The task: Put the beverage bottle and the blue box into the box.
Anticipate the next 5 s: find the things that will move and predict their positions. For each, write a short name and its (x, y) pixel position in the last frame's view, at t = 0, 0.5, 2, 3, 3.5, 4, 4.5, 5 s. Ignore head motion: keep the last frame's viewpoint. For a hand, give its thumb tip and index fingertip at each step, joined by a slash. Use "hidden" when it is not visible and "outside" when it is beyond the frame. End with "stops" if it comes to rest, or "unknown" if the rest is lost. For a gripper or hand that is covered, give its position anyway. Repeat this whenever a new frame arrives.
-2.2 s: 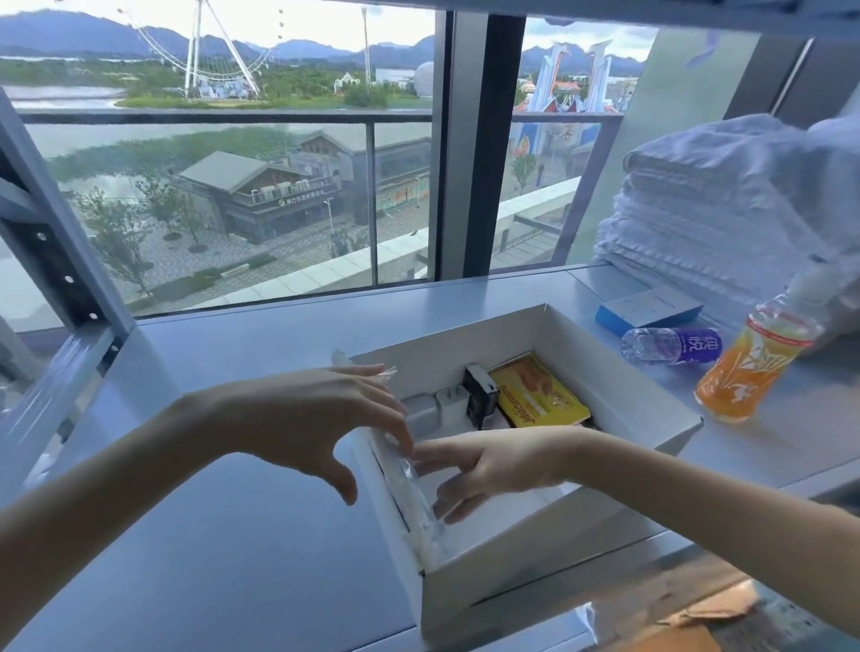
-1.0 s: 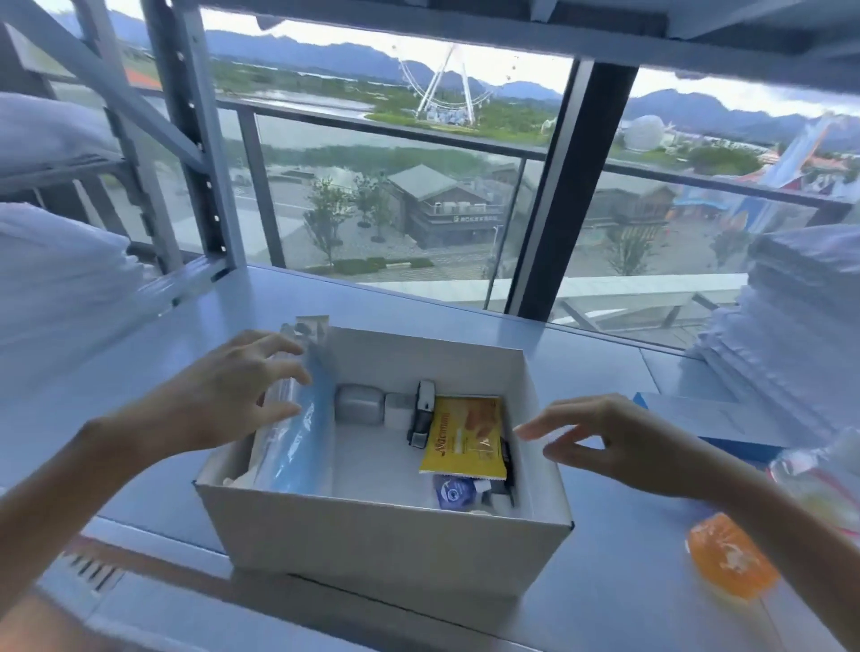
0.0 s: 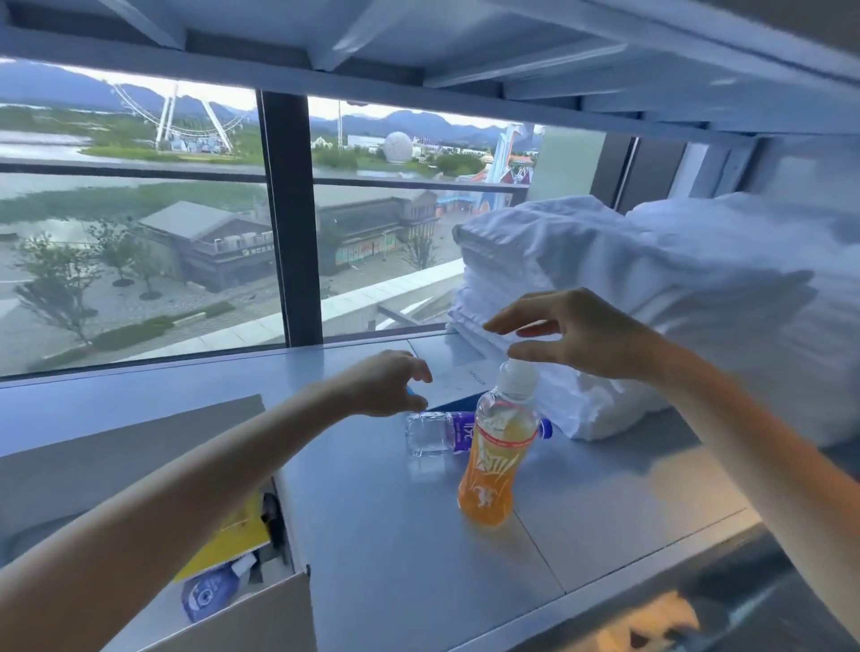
orange drink bottle: (499, 450) (501, 448) (71, 535) (22, 535) (31, 550) stops
water bottle with purple label: (457, 432) (457, 432) (457, 432) (457, 432) (457, 432) (483, 429) (487, 447) (475, 402)
left hand: (427, 397)/(431, 374) (442, 383)/(445, 366) (18, 555)/(3, 490) outside (370, 437)/(368, 390) (467, 454)/(452, 401) (476, 472)/(466, 423) (485, 454)/(457, 405)
right hand: (507, 355)/(484, 328) (523, 393)/(497, 358) outside (3, 479)/(7, 375) (460, 430)/(446, 387) (530, 442)/(516, 409) (538, 458)/(526, 418) (507, 383)/(499, 325)

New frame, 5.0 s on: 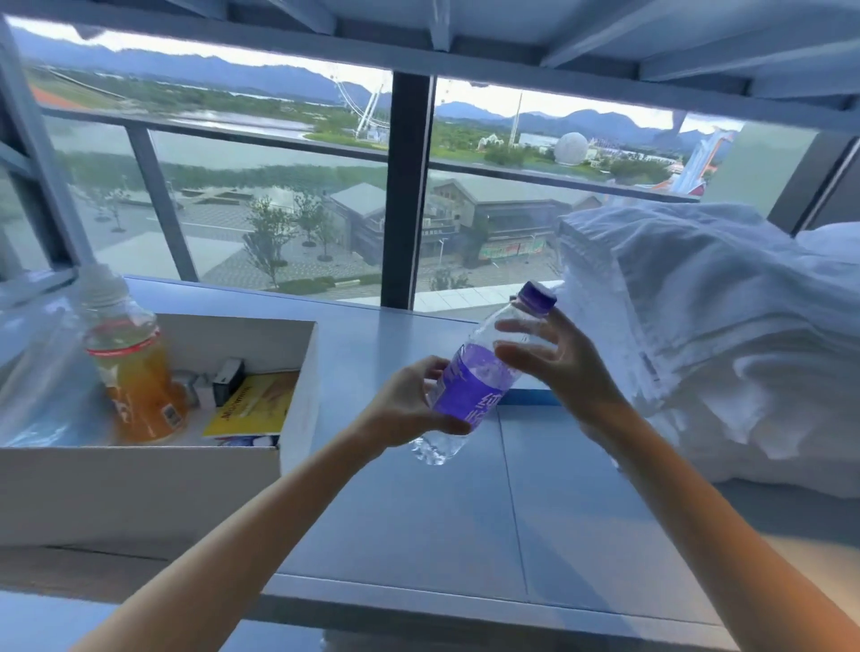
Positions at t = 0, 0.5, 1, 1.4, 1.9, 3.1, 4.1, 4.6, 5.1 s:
water bottle with purple label: (477, 376) (298, 263) (147, 353) (170, 369) (177, 361) (184, 368) stops
blue and white Anker box: (531, 394) (531, 394) (531, 394) (531, 394) (531, 394) (531, 394) (476, 462) (465, 393) (242, 336)
left hand: (469, 427)/(461, 375) (155, 332)/(169, 294) (128, 339)/(118, 284) (132, 358)/(125, 291) (131, 355)/(121, 287) (433, 477)/(421, 440) (438, 500)/(417, 423) (411, 445)/(401, 337) (108, 371)/(100, 280)
right hand: (488, 354)/(508, 301) (306, 199)/(339, 166) (129, 308)/(176, 280) (141, 342)/(187, 306) (141, 333)/(199, 302) (500, 416)/(499, 381) (502, 466)/(514, 428) (525, 440)/(523, 346) (296, 332)/(320, 285)

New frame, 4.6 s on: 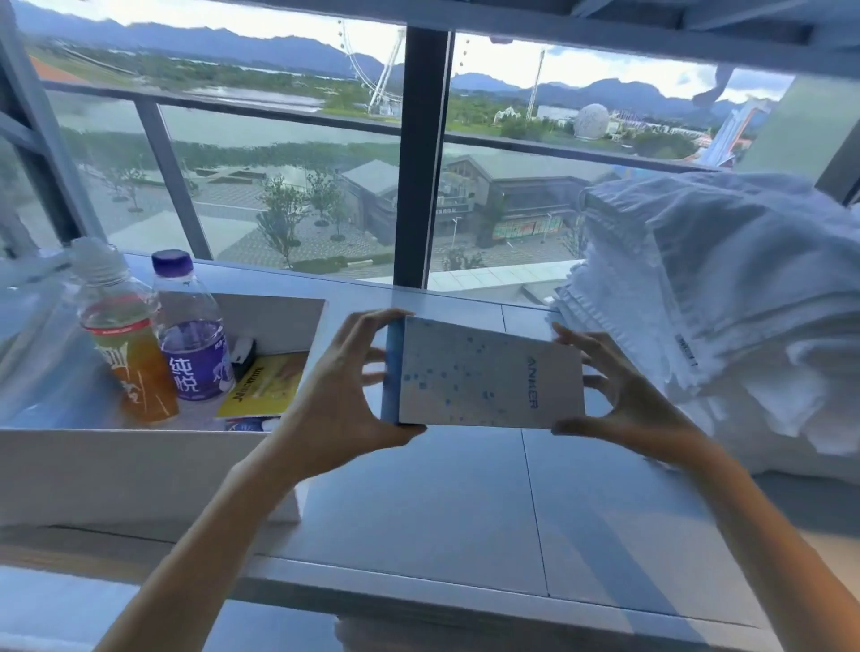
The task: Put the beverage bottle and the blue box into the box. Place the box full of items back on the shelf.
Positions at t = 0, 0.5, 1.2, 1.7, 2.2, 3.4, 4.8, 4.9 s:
white cardboard box: (161, 417) (161, 417) (161, 417) (161, 417) (161, 417) (169, 424) outside outside
clear packet of blue masks: (47, 363) (47, 363) (47, 363) (47, 363) (47, 363) (47, 361) outside hidden
orange drink bottle: (126, 339) (126, 339) (126, 339) (126, 339) (126, 339) (116, 339) outside hidden
water bottle with purple label: (192, 343) (192, 343) (192, 343) (192, 343) (192, 343) (188, 348) outside outside
blue and white Anker box: (484, 376) (242, 313) (201, 406) (160, 422) (165, 419) (163, 428) outside outside
left hand: (428, 433)/(417, 316) (102, 350)/(89, 251) (83, 400)/(115, 372) (22, 458)/(111, 394) (9, 349)/(23, 324) (9, 358)/(25, 368) unknown
right hand: (551, 429)/(550, 326) (301, 309)/(328, 257) (213, 407)/(225, 377) (103, 426)/(166, 426) (252, 370)/(278, 337) (312, 387)/(324, 365) (11, 628)/(11, 592) outside

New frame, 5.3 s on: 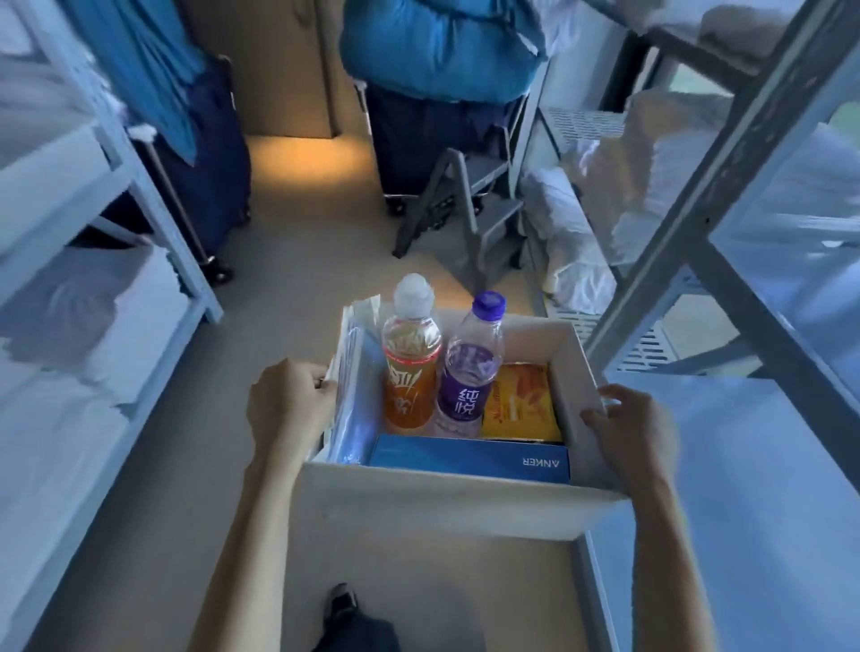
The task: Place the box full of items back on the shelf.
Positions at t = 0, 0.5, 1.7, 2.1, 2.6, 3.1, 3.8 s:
white cardboard box: (464, 428) (257, 394) (127, 234) (33, 155) outside outside outside
clear packet of blue masks: (355, 390) (137, 397) (24, 249) outside outside outside outside
orange drink bottle: (411, 359) (186, 351) (45, 208) outside outside outside outside
water bottle with purple label: (470, 372) (235, 339) (88, 184) outside outside outside outside
blue and white Anker box: (470, 458) (254, 412) (139, 230) (47, 155) outside outside outside
left hand: (319, 385)/(302, 397) (80, 394)/(54, 412) outside outside outside outside outside
right hand: (585, 411)/(590, 387) (358, 338)/(364, 322) (180, 174)/(175, 169) (89, 100)/(85, 96) (2, 60)/outside outside outside

